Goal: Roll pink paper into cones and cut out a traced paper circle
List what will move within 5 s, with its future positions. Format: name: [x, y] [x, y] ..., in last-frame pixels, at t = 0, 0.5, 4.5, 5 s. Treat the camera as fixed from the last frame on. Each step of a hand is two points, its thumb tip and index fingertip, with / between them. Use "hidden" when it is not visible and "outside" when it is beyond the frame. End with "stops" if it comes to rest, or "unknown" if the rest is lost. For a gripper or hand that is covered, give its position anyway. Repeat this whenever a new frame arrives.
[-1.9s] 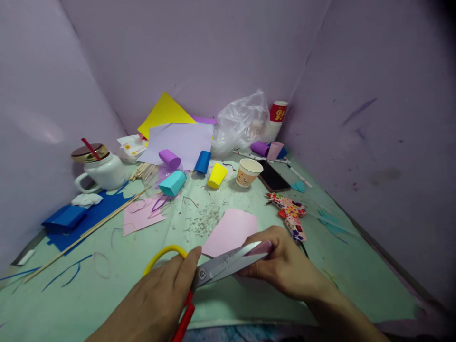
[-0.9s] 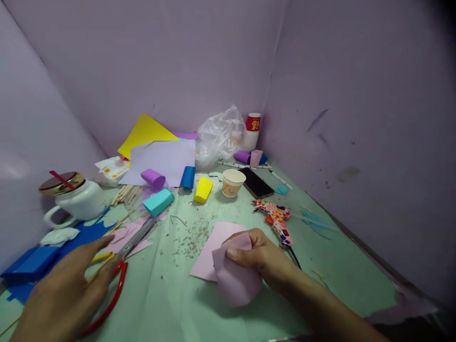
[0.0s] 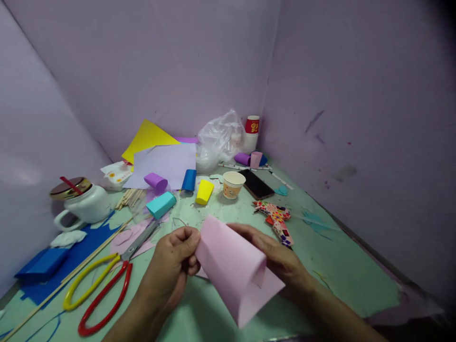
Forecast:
curled pink paper cone: [235, 269] [253, 247] [219, 253] [229, 247]
left hand: [208, 234]/[198, 247] [239, 256]/[234, 249] unknown
right hand: [252, 243]/[227, 230] [235, 271]/[241, 216] [243, 284]/[246, 227] [251, 269]/[243, 257]

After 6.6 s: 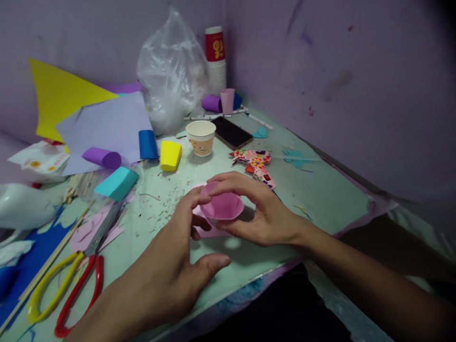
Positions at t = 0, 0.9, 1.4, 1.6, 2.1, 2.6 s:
curled pink paper cone: [221, 210] [216, 217] [217, 215] [217, 216] [208, 211] [212, 220]
left hand: [222, 247]/[212, 193] [183, 263]/[199, 242] [182, 265]/[200, 242] [185, 267]/[202, 236] [202, 265]/[206, 237] [195, 249]/[201, 233]
right hand: [219, 224]/[208, 198] [219, 232]/[214, 214] [219, 225]/[212, 211] [220, 225]/[212, 214] [206, 219]/[205, 204] [207, 234]/[198, 226]

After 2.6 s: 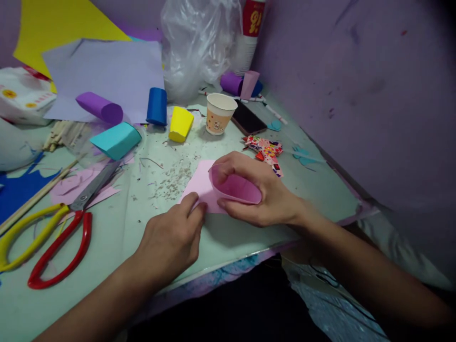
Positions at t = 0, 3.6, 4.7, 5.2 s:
curled pink paper cone: [234, 188] [249, 201] [249, 189] [242, 185]
right hand: [224, 202]/[220, 191] [231, 209]/[222, 165] [252, 208]/[243, 195] [244, 183]/[238, 192]

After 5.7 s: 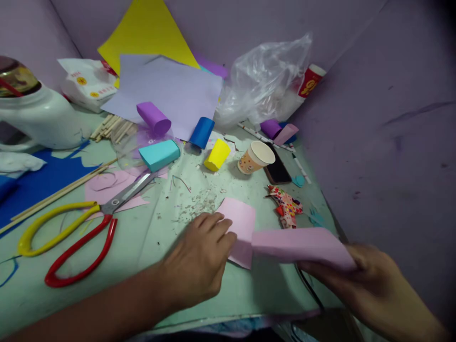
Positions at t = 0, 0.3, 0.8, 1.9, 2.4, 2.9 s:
curled pink paper cone: [301, 247] [266, 250] [256, 259] [292, 263] [299, 266] [275, 270]
left hand: [227, 249]/[239, 235] [220, 265]/[234, 241] [215, 261]/[229, 248] unknown
right hand: [298, 263]/[305, 277] [280, 259]/[271, 274] [275, 275]/[275, 291] [313, 278]/[293, 250] [277, 300]/[312, 225] [268, 267]/[283, 233]

